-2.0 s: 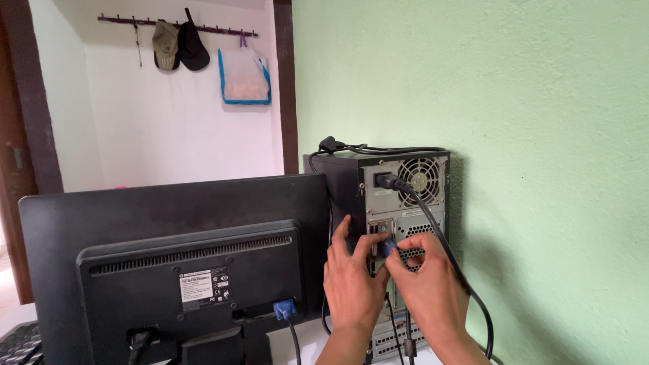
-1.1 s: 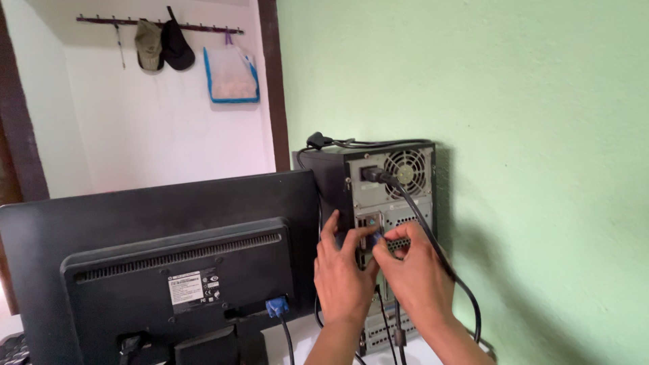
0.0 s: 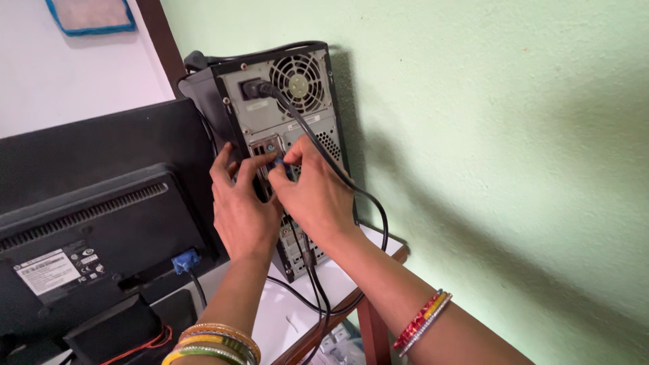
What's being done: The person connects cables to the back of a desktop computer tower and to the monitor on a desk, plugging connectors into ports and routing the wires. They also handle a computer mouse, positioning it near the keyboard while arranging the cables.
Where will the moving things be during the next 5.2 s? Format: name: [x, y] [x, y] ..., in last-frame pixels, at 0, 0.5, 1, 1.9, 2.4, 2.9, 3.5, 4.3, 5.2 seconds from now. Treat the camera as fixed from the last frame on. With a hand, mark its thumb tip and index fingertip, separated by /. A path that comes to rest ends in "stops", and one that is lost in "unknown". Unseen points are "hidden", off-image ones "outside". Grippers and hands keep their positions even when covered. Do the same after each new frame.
right hand: [274, 169]/[295, 158] [275, 167]/[294, 163] [275, 171]/[294, 163] [276, 169]/[290, 163] [293, 180]/[297, 180] [288, 189]/[298, 183] [286, 190]/[299, 184] [283, 190]/[298, 181] [280, 189]/[297, 179]

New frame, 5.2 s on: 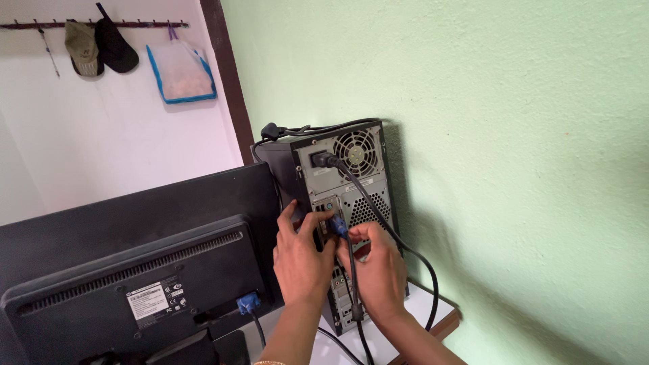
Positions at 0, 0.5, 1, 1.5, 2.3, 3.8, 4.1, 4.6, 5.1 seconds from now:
right hand: [339, 243]/[353, 235] [339, 245]/[353, 237] [339, 246]/[352, 239] [339, 245]/[352, 236] [340, 244]/[352, 235] [341, 234]/[351, 222] [333, 231]/[344, 226] [334, 234]/[344, 231] [339, 227]/[349, 229]

